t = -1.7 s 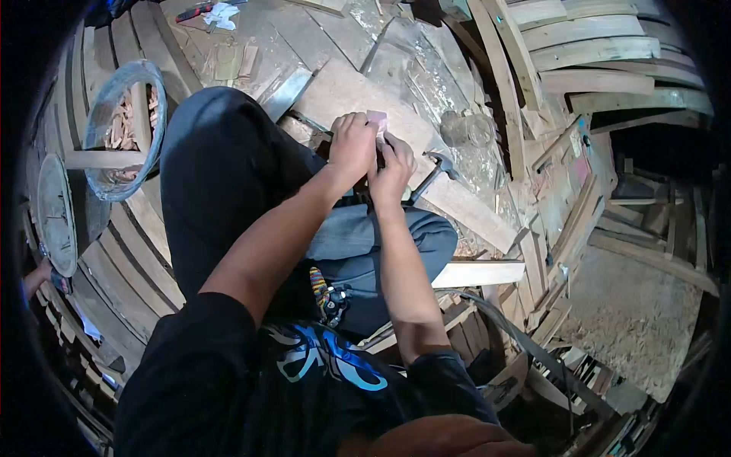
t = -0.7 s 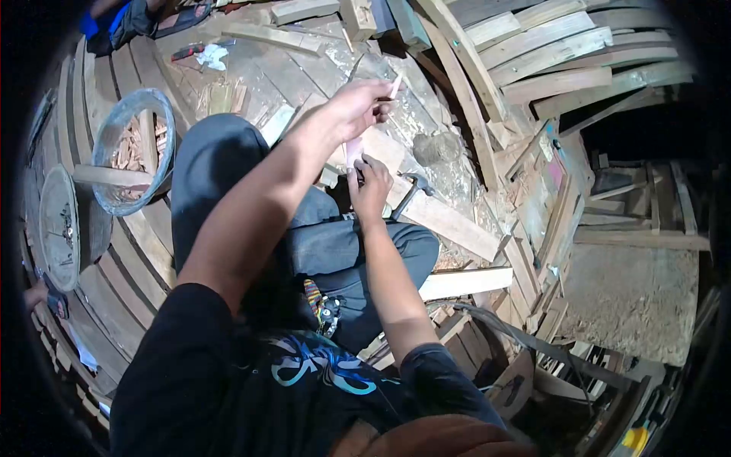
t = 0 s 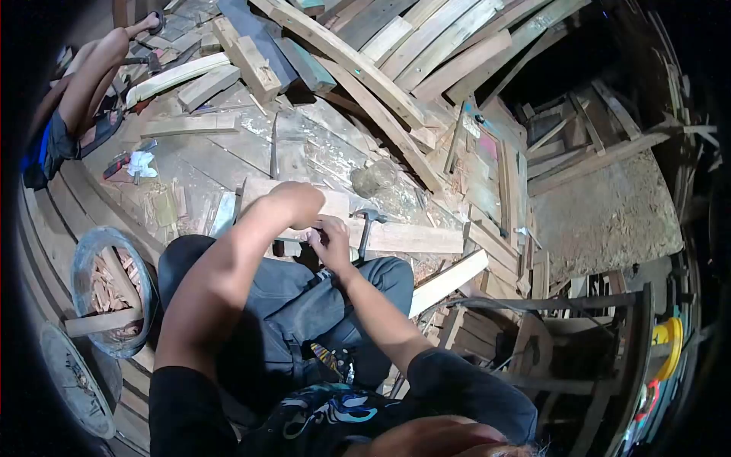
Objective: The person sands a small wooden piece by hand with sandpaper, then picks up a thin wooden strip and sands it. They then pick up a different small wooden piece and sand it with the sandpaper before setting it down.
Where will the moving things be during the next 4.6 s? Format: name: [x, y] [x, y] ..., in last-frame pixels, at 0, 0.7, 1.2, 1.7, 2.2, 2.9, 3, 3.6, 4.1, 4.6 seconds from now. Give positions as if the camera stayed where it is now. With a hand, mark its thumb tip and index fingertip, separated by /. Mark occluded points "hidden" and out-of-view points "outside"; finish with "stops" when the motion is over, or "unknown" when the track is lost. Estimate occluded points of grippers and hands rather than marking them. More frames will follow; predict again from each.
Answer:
pink sandpaper piece: [313, 234] [309, 226] [312, 230] [307, 223] [313, 227] [318, 223] [317, 223] [314, 215] hidden hidden
left hand: [302, 213]/[308, 211] [296, 224]/[301, 220] [317, 222]/[314, 217] [309, 206]/[313, 201] [305, 204]/[300, 201] [314, 195]/[310, 189] [314, 191]/[308, 185] [306, 174]/[302, 174] [346, 177]/[340, 177] [337, 203]/[327, 205]
right hand: [313, 235]/[314, 226] [315, 244]/[317, 227] [312, 252]/[315, 228] [312, 245]/[316, 230] [318, 237]/[320, 229] [321, 236]/[323, 228] [321, 236]/[323, 228] [321, 233]/[323, 226] [323, 230]/[325, 225] [315, 231]/[316, 222]

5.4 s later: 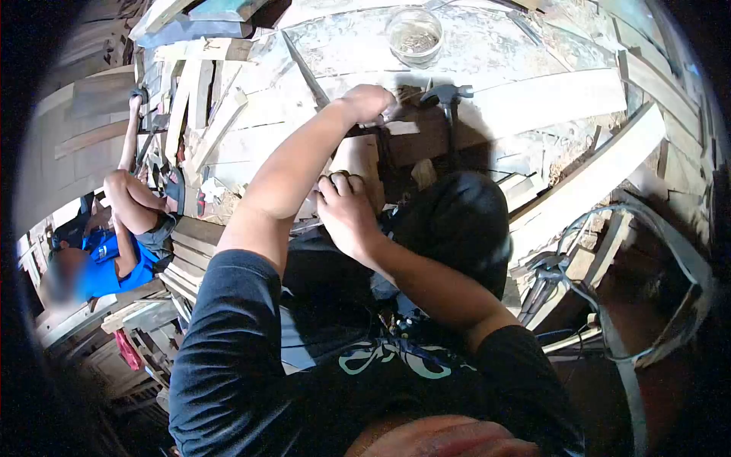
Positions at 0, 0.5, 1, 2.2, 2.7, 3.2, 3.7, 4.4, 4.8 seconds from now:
thin pale wooden stick: hidden [327, 115] [299, 200] hidden hidden hidden hidden hidden hidden
left hand: [378, 115]/[382, 112] [327, 109]/[331, 104] [294, 207]/[297, 203] [320, 169]/[316, 160] [329, 200]/[318, 192] [325, 190]/[312, 184] [333, 200]/[320, 198] [301, 198]/[299, 190] [302, 208]/[301, 200]
right hand: [323, 205]/[322, 193] [320, 212]/[315, 199] [323, 226]/[313, 213] [346, 249]/[337, 226] [357, 269]/[355, 249] [477, 376]/[525, 367] [397, 346]/[417, 337] [327, 226]/[319, 219] [325, 222]/[319, 214]

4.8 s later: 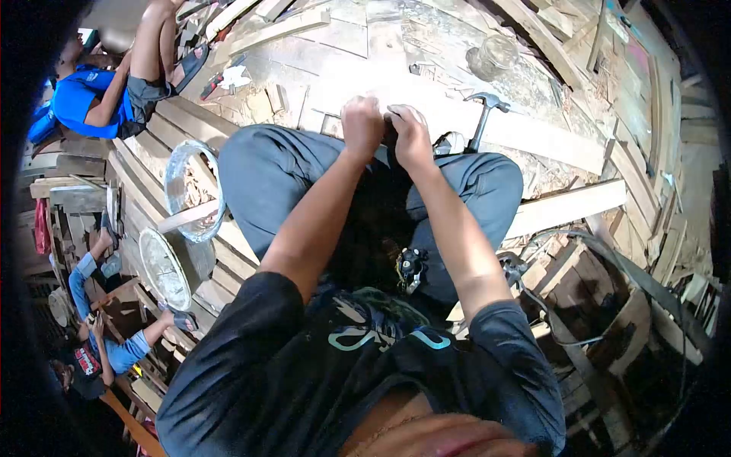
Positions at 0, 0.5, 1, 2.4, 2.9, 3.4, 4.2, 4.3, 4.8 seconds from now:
pink sandpaper piece: [383, 110] [377, 98] [380, 102] hidden hidden hidden [380, 94] [378, 96] [378, 103]

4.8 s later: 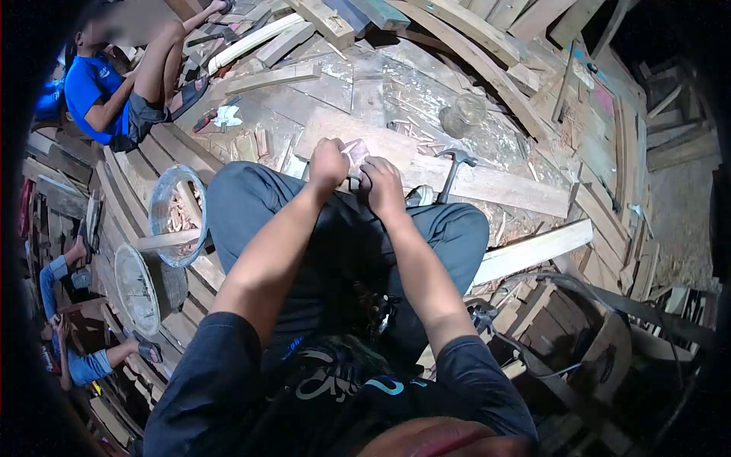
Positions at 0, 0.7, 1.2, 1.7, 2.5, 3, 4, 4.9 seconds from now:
left hand: [339, 154]/[341, 147] [360, 147]/[359, 147] [359, 154]/[357, 153] [356, 151]/[353, 151] [355, 149]/[351, 152] [344, 142]/[344, 143] [352, 147]/[351, 149] [349, 139]/[348, 142]

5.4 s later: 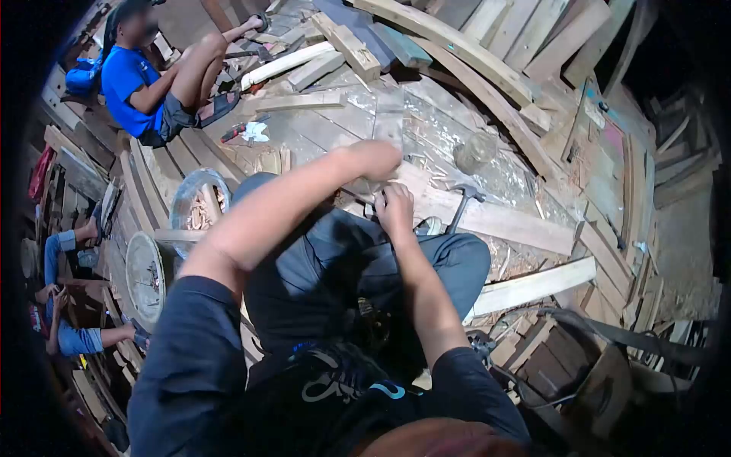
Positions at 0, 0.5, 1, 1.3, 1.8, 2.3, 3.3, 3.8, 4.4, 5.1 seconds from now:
left hand: [396, 176]/[387, 170] [667, 269]/[665, 252] [681, 293]/[683, 273] [565, 186]/[562, 165] [429, 140]/[420, 128] unknown
right hand: [380, 198]/[383, 185] [378, 194]/[383, 178] [377, 200]/[382, 183] [377, 198]/[382, 182] [373, 193]/[378, 178] outside unknown

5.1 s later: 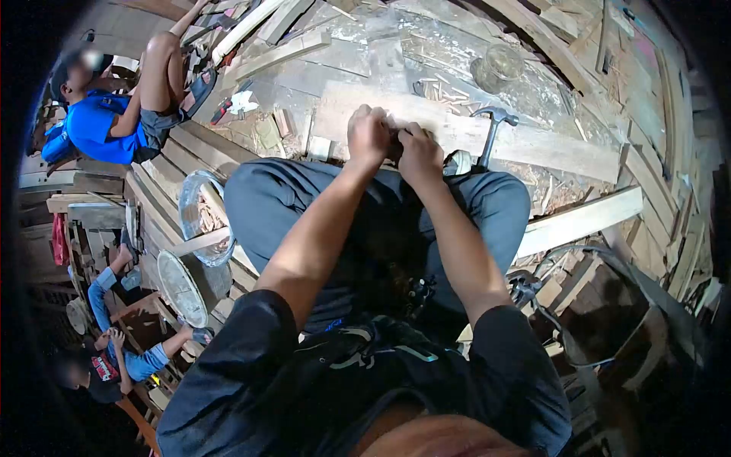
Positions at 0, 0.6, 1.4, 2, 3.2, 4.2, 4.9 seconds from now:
thin pale wooden stick: hidden hidden [367, 125] hidden hidden hidden [364, 93]
left hand: [384, 120]/[382, 121] [385, 117]/[378, 116] [363, 125]/[364, 127] [374, 138]/[376, 129] [388, 115]/[383, 116] [380, 126]/[376, 127] [358, 94]/[362, 84]
right hand: [406, 147]/[399, 138] [401, 145]/[396, 138] [398, 144]/[397, 141] [394, 156]/[397, 142] [401, 143]/[400, 134] [404, 139]/[398, 137] [398, 138]/[399, 130]

